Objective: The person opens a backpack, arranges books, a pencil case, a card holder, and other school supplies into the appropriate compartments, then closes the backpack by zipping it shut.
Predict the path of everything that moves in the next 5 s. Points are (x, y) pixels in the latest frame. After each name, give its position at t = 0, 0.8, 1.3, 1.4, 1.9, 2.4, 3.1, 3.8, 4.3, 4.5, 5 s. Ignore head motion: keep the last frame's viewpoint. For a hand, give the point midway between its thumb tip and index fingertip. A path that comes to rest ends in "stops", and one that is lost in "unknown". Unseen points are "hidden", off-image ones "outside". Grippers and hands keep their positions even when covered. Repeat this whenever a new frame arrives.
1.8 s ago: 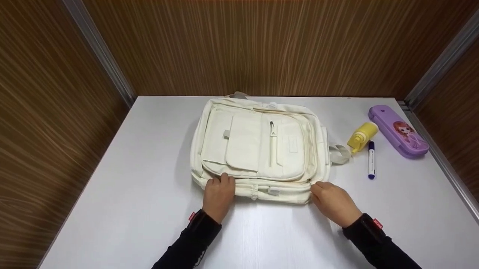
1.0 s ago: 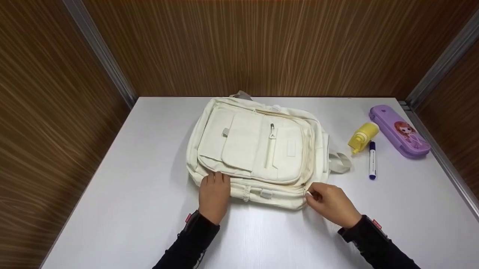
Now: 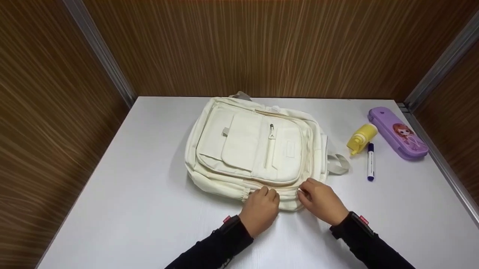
left hand: (278, 197) (277, 199) (267, 199) (270, 199) (283, 201) (277, 198) (268, 198) (236, 192) (248, 192) (249, 193) (241, 196)
right hand: (304, 191) (302, 193) (288, 206) (286, 207) (292, 201) (295, 196) (271, 202) (288, 199) (284, 194) (270, 191) (245, 185)

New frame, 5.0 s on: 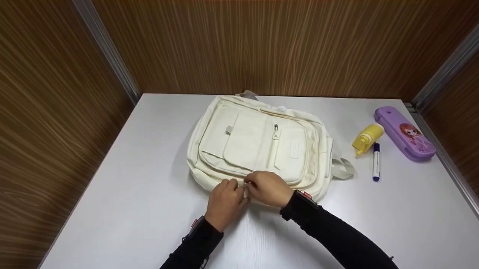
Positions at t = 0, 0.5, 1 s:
left hand: (249, 193) (274, 195) (268, 190)
right hand: (253, 182) (324, 136) (329, 144)

